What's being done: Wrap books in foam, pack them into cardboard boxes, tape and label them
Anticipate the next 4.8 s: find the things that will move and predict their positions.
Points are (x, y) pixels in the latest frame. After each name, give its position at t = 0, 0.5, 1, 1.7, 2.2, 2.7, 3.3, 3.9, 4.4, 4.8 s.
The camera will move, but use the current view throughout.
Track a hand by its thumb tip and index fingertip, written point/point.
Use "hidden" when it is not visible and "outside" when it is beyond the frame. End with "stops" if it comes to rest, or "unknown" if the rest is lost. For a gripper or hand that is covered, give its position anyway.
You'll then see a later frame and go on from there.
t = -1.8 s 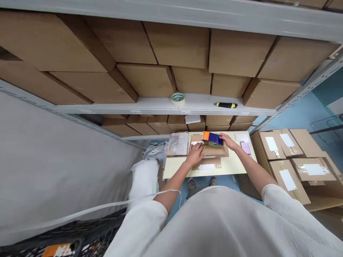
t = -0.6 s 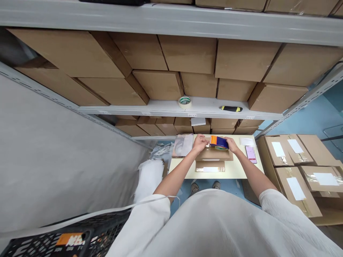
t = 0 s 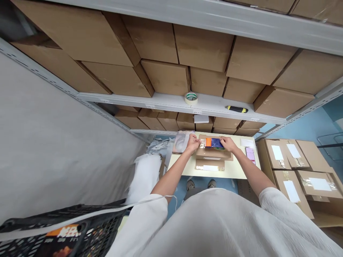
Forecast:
orange and blue tape dispenser: (214, 143) (215, 143) (221, 141) (222, 142) (223, 143) (227, 144) (236, 145) (244, 145) (252, 147) (243, 146)
left hand: (201, 141)/(195, 137) (190, 142)/(184, 138) (191, 142)/(185, 139) (198, 145)/(193, 143) (211, 150)/(211, 138) stops
right hand: (220, 139)/(222, 144) (220, 138)/(225, 143) (227, 138)/(232, 142) (227, 139)/(234, 143) (228, 140)/(233, 144) (229, 144)/(234, 146) unknown

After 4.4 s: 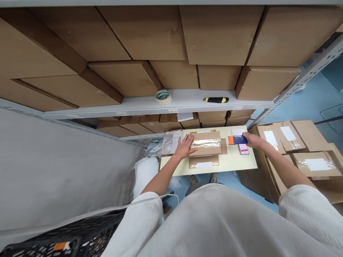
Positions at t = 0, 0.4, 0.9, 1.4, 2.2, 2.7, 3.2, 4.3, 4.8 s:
cardboard box: (205, 148) (206, 148) (206, 148) (206, 148) (206, 149) (203, 149) (200, 144) (201, 146) (201, 141)
orange and blue tape dispenser: (237, 140) (228, 140) (226, 139) (232, 142) (231, 149) (230, 154) stops
right hand: (246, 143)/(243, 140) (237, 143)/(232, 138) (231, 144)/(228, 137) (234, 143)/(235, 145) (228, 150)/(230, 147) (210, 143)/(218, 131) (215, 133)/(222, 125) (217, 137)/(219, 133) (227, 136)/(220, 137)

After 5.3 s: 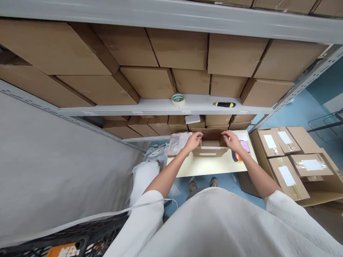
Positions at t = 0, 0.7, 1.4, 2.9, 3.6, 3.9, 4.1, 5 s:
foam-wrapped book: (178, 144) (178, 144) (178, 144) (180, 143) (165, 132) (198, 124) (206, 132) (206, 144)
left hand: (199, 138)/(203, 135) (196, 160)/(195, 140) (195, 156)/(192, 139) (177, 151)/(174, 148) (157, 143)/(153, 139) (185, 134)/(185, 128) (194, 136)/(197, 130) (186, 135)/(186, 134)
right hand: (225, 136)/(221, 134) (219, 156)/(215, 134) (219, 153)/(214, 133) (219, 154)/(215, 135) (218, 154)/(215, 134) (217, 153)/(215, 133) (218, 153)/(219, 132) (230, 134)/(230, 130)

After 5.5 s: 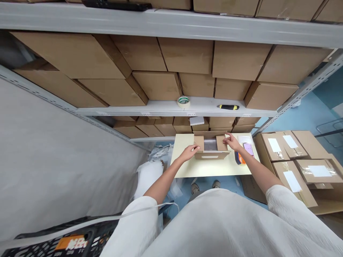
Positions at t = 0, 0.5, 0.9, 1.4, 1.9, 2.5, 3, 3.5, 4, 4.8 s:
cardboard box: (211, 146) (210, 146) (208, 146) (203, 145) stops
orange and blue tape dispenser: (240, 158) (240, 158) (240, 158) (240, 158) (239, 154) (239, 148) (216, 135) (214, 139) (216, 139) (213, 140)
left hand: (199, 147)/(200, 148) (199, 143)/(193, 137) (196, 143)/(193, 137) (206, 155)/(206, 144) (207, 155)/(206, 145) (207, 154)/(206, 145) (206, 155)/(205, 144) (205, 154)/(205, 145) (206, 137)/(204, 135) (202, 139)/(199, 133)
right hand: (225, 139)/(225, 134) (223, 138)/(224, 139) (219, 144)/(220, 141) (220, 146)/(220, 142) (236, 160)/(239, 158) (240, 152)/(241, 148) (220, 139)/(217, 136) (219, 146)/(216, 139) (219, 146)/(219, 140) (218, 147)/(214, 139)

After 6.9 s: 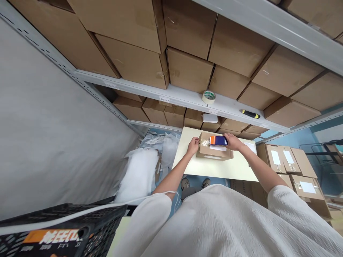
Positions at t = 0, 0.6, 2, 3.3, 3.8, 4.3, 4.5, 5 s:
orange and blue tape dispenser: (218, 141) (219, 142) (243, 149) hidden (246, 146) (233, 110) (227, 106) (227, 104)
left hand: (198, 142)/(199, 139) (207, 150)/(207, 135) (206, 149)/(206, 135) (207, 150)/(207, 135) (207, 150)/(207, 135) (207, 151)/(208, 136) (206, 151)/(208, 136) (206, 151)/(210, 138)
right hand: (225, 145)/(222, 138) (228, 147)/(224, 142) (249, 154)/(247, 149) unknown

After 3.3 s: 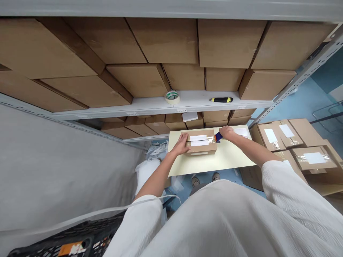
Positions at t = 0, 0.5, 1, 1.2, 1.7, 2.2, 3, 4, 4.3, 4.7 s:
orange and blue tape dispenser: hidden (230, 133) (198, 102) (194, 99) stops
left hand: (191, 148)/(188, 134) (191, 149)/(188, 134) (190, 149)/(189, 134) (190, 149)/(189, 135) (189, 150)/(191, 136) (213, 146)/(218, 136) (233, 140)/(234, 134) (231, 142)/(231, 138) (232, 140)/(232, 136) (240, 129)/(238, 127)

